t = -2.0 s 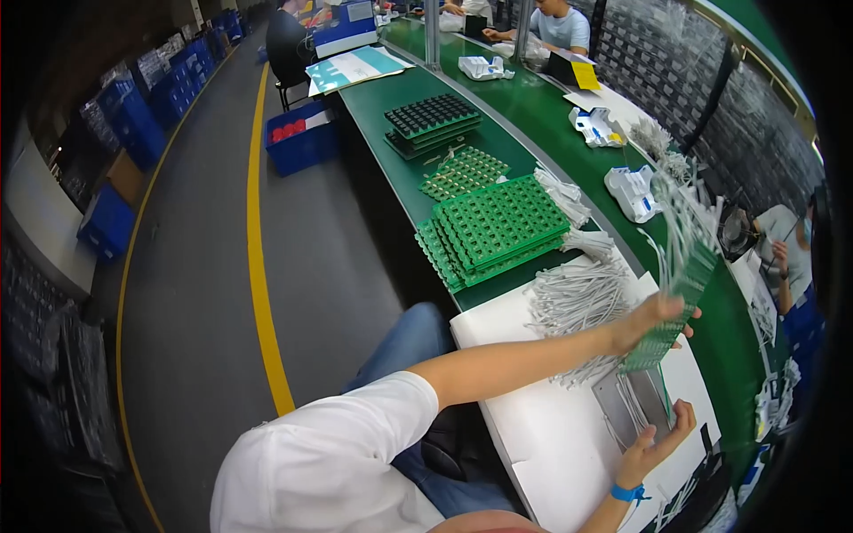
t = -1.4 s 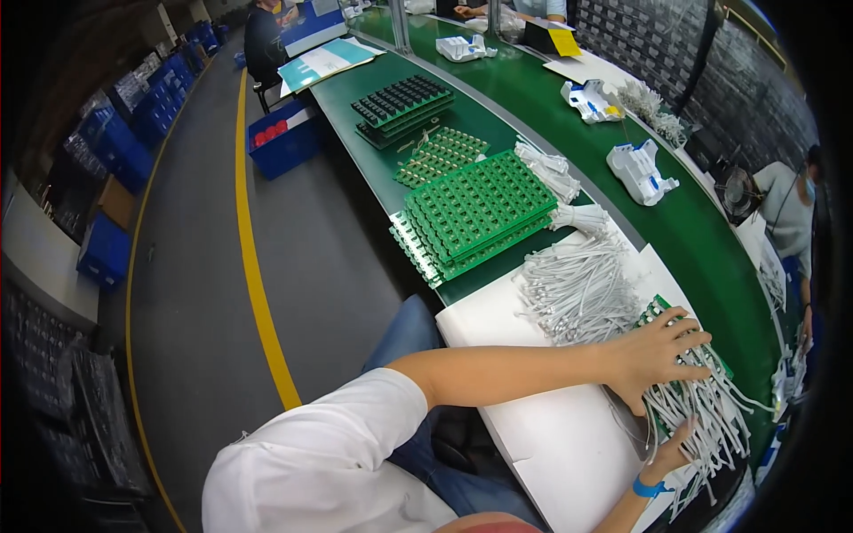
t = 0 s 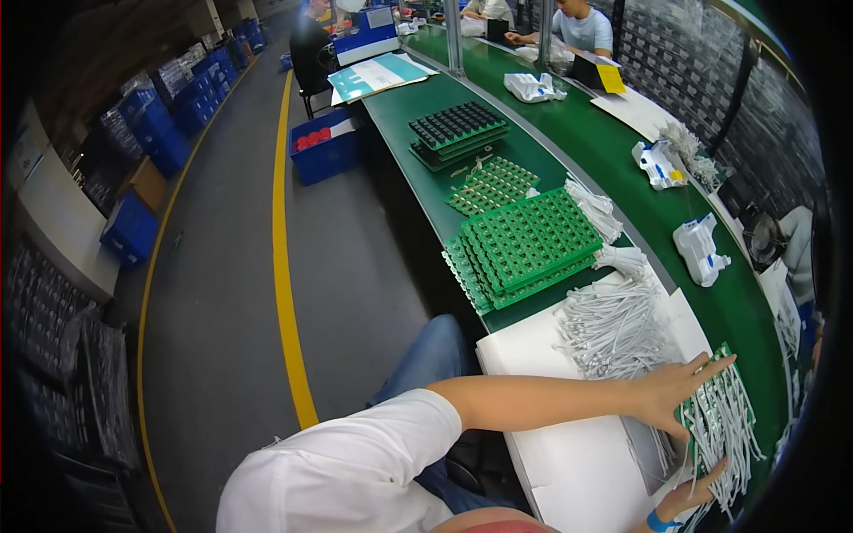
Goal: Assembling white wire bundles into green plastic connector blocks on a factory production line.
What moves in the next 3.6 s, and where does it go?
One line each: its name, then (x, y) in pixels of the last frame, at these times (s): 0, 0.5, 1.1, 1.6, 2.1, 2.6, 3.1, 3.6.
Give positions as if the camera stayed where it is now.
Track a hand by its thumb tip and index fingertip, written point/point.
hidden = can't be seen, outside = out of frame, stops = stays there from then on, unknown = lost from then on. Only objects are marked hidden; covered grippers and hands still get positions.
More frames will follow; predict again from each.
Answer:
green circuit board panel with white wires: (713, 420) (715, 424) (715, 419) (715, 416) (720, 411) (733, 397) (731, 405) (731, 407)
left hand: (669, 444)/(727, 349) (673, 445)/(722, 355) (675, 438)/(717, 345) (673, 441)/(719, 337) (672, 437)/(718, 333) (686, 422)/(715, 318) stops
right hand: (712, 472)/(728, 460) (709, 474)/(724, 465) (706, 465)/(721, 458) (713, 464)/(725, 461) (712, 457)/(725, 457) (704, 470)/(726, 461) (696, 455)/(711, 451) (698, 449)/(718, 449)

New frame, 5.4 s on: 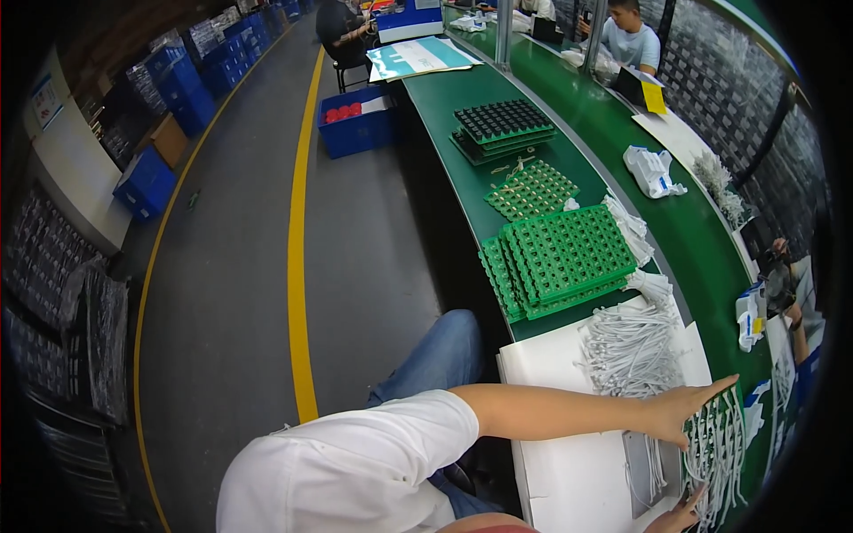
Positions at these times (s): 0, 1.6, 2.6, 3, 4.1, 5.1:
left hand: (677, 450)/(734, 368) (678, 447)/(700, 419) (708, 420)/(710, 410) (710, 419)/(714, 405) (707, 411)/(710, 386) (707, 412)/(711, 400)
right hand: (689, 491)/(709, 481) (673, 489)/(688, 478) (683, 486)/(700, 474) (694, 484)/(705, 477) (685, 479)/(680, 481) (687, 483)/(689, 474)

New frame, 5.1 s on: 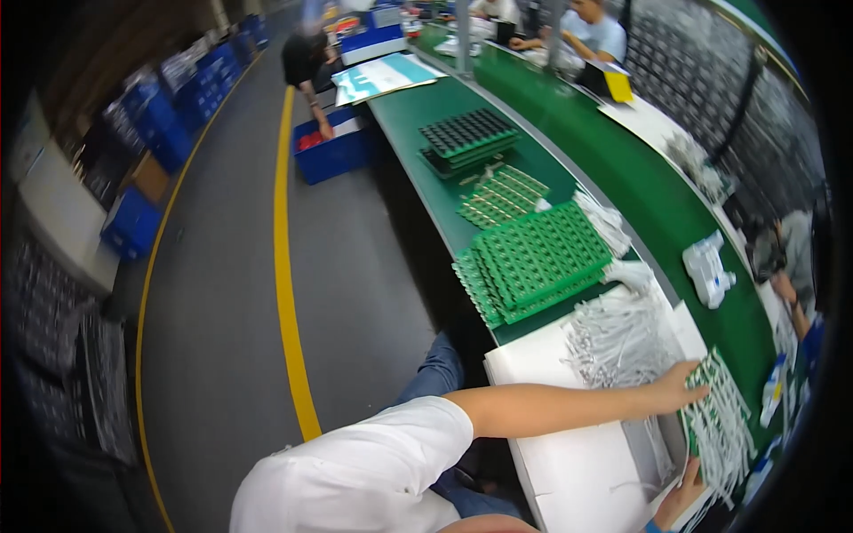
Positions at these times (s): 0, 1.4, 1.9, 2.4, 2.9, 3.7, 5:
green circuit board panel with white wires: (716, 416) (722, 337) (735, 345) (743, 351) (728, 345) (729, 343) (716, 431)
left hand: (706, 389)/(709, 376) (690, 323)/(699, 335) (697, 336)/(700, 341) (706, 336)/(710, 338) (706, 356)/(709, 353) (710, 375)/(716, 362) (707, 401)/(720, 397)
right hand: (698, 461)/(699, 451) (692, 464)/(697, 450) (693, 467)/(694, 450) (699, 458)/(699, 447) (696, 458)/(695, 454) (697, 461)/(696, 457) (708, 476)/(716, 455)

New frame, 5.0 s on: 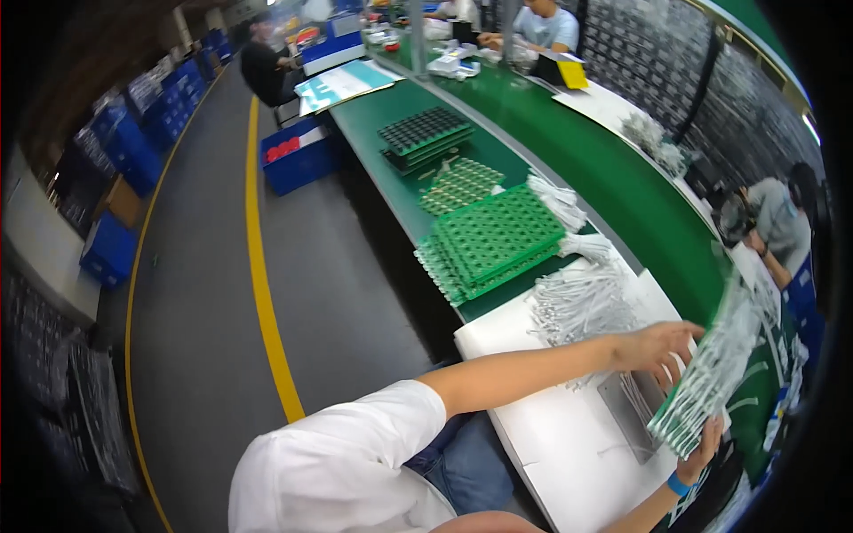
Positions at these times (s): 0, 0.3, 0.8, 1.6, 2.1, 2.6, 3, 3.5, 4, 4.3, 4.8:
green circuit board panel with white wires: (704, 380) (657, 388) (679, 347) (685, 377) (684, 370) (685, 367) (685, 365) (680, 360) (689, 342) (694, 353) (693, 354)
left hand: (683, 349)/(699, 345) (648, 336)/(650, 338) (651, 335)/(641, 317) (647, 347)/(638, 340) (652, 366)/(650, 346) (657, 359)/(647, 343) (662, 362)/(661, 341) (663, 359)/(645, 344) (677, 342)/(676, 330) (680, 356)/(680, 344) (676, 339)/(674, 335)
right hand: (708, 426)/(712, 404) (723, 424)/(711, 400) (683, 394)/(691, 381) (682, 415)/(693, 395) (682, 411)/(689, 400) (710, 388)/(692, 391) (714, 380)/(692, 381) (713, 377)/(694, 375) (691, 390)/(687, 390) (697, 396)/(693, 396) (683, 401)/(682, 400)

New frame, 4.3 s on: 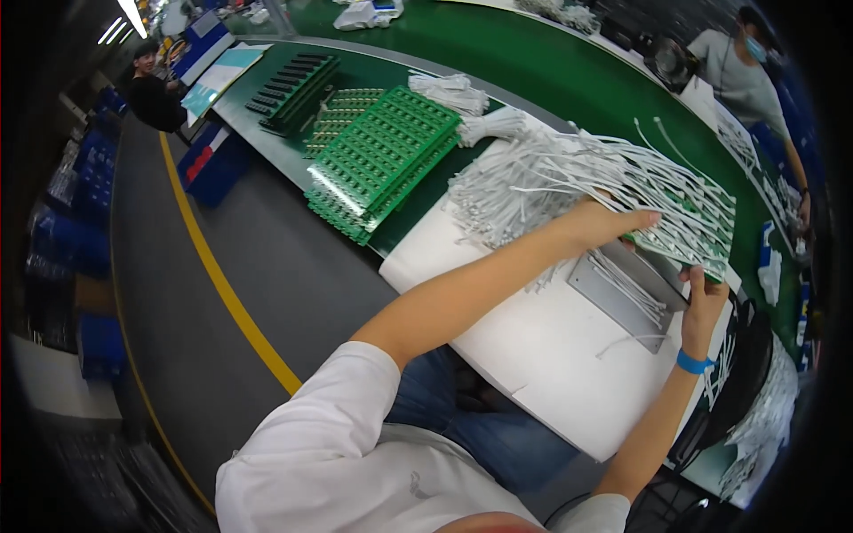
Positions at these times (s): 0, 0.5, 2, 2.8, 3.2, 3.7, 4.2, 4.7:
green circuit board panel with white wires: (673, 216) (673, 217) (682, 214) (675, 206) (681, 209) (634, 125) (673, 161) (666, 200)
left hand: (656, 223)/(653, 207) (643, 202)/(642, 198) (659, 217)/(650, 196) (655, 216)/(650, 193) (652, 213)/(653, 195) (609, 143)/(611, 160) (631, 160)/(630, 153) (633, 183)/(633, 180)
right hand: (693, 266)/(688, 266) (678, 275)/(676, 274) (709, 264)/(704, 276) (704, 266)/(699, 276) (701, 274)/(698, 270) (697, 270)/(693, 276) (685, 271)/(681, 264) (711, 260)/(709, 240)

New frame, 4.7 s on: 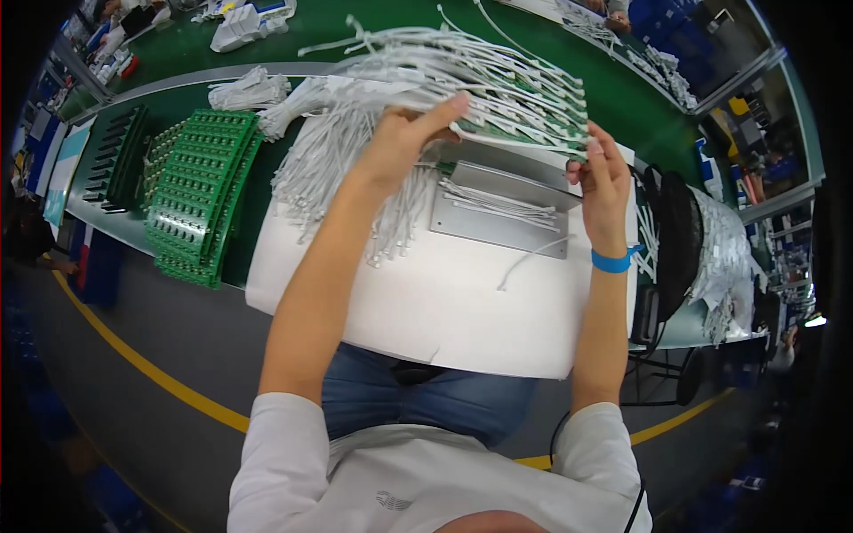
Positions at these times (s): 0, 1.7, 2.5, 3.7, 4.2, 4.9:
green circuit board panel with white wires: (513, 104) (474, 323) (537, 331) (507, 318) (515, 322) (475, 285)
narrow green circuit board row with white wires: hidden hidden hidden (578, 325) (566, 319) (692, 347)
left hand: (461, 101)/(466, 97) (521, 311)/(521, 297) (531, 259)/(531, 244) (534, 349)/(520, 303) (541, 348)/(531, 329) (507, 308)/(497, 282)
right hand: (592, 146)/(583, 126) (566, 298)/(542, 277) (594, 375)/(599, 369) (591, 314)/(587, 317) (590, 300)/(572, 313) (714, 328)/(703, 328)

